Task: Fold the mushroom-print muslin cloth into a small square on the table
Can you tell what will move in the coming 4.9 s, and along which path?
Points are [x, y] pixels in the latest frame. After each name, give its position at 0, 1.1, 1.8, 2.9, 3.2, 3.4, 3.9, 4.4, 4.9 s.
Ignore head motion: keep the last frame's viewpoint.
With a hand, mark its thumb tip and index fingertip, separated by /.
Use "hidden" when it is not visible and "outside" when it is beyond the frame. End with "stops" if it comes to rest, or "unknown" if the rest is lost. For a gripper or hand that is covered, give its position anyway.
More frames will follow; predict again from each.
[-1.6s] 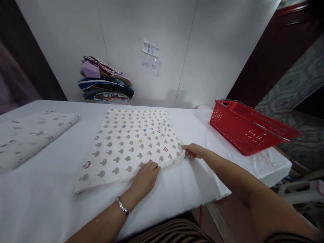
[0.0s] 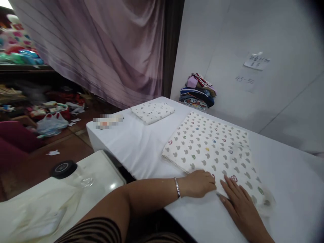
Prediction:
left hand: [212, 190]/[213, 191] [157, 152]/[160, 150] [160, 153]/[161, 152] [184, 168]/[185, 169] [184, 168]/[185, 169] [184, 169]/[185, 168] [184, 165]/[183, 167] [180, 166]/[180, 168] [162, 155]/[165, 156]
right hand: [221, 198]/[219, 181] [221, 197]/[218, 180] [220, 194]/[218, 179] [199, 176]/[195, 176] [197, 178]/[194, 176] [198, 178]/[194, 176] [200, 175]/[195, 174] [198, 176]/[195, 179] [196, 176]/[198, 184]

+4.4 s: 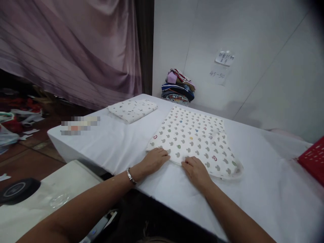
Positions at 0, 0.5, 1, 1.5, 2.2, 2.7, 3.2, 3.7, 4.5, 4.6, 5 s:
left hand: [167, 158]/[168, 161] [148, 152]/[152, 152] [143, 153]/[147, 151] [142, 152]/[146, 151] [144, 149]/[148, 147] [167, 159]/[169, 149] [215, 170]/[215, 163] [234, 169]/[230, 171] [234, 168]/[232, 171] [234, 170]/[233, 173] [240, 173]/[236, 173]
right hand: [185, 164]/[183, 167] [184, 165]/[186, 171] [184, 166]/[183, 168] [184, 167]/[182, 167] [182, 164]/[181, 166] [194, 169]/[189, 168] [245, 170]/[245, 172] [237, 170]/[236, 173] [241, 170]/[243, 175] stops

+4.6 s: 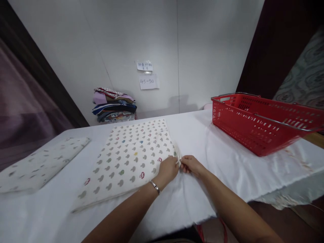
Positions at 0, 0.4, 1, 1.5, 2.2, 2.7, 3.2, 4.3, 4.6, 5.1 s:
left hand: [176, 163]/[176, 166] [179, 163]/[178, 164] [175, 163]/[178, 165] [176, 162]/[179, 164] [176, 159]/[177, 166] [175, 160]/[177, 165] [173, 157]/[175, 160] [176, 160]/[177, 166] [174, 163]/[177, 167] [175, 165]/[179, 166]

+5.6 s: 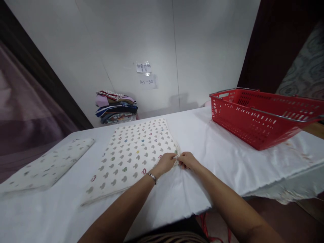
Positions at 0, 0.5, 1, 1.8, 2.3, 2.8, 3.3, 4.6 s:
left hand: [174, 158]/[176, 163] [176, 158]/[177, 161] [176, 159]/[178, 160] [175, 163]/[181, 159] [176, 163]/[179, 158] [170, 160]/[171, 155] [170, 160]/[169, 151] [173, 141]/[173, 143]
right hand: [179, 160]/[180, 160] [180, 159]/[181, 160] [180, 159]/[181, 160] [178, 156]/[181, 160] [178, 157]/[181, 160] [181, 159]/[182, 160] [182, 159]/[183, 160] [185, 162]/[185, 164]

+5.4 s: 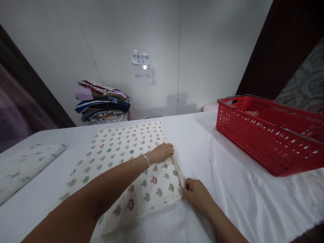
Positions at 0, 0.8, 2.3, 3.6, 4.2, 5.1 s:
mushroom-print muslin cloth: [124, 159] [125, 159] [125, 158] [126, 157] [127, 157] [121, 165]

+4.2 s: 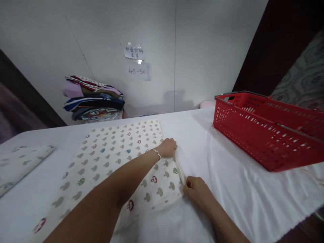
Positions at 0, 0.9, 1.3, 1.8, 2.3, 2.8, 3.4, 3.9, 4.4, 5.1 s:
mushroom-print muslin cloth: [122, 158] [115, 167] [116, 170] [115, 178] [107, 182] [107, 181] [109, 179] stops
left hand: [171, 152]/[173, 153] [178, 165]/[178, 158] [165, 192]/[167, 177] [131, 230]/[136, 221] [135, 226]/[137, 226] [134, 222]/[144, 220] [149, 211]/[151, 211] [149, 210]/[150, 212] [149, 215]/[152, 212] [138, 179]/[140, 166]
right hand: [188, 187]/[188, 191] [188, 187]/[187, 190] [187, 185]/[188, 189] [187, 186]/[189, 188] [171, 210]/[167, 211] [169, 205]/[165, 208] [169, 206]/[165, 206] [167, 212]/[162, 214] stops

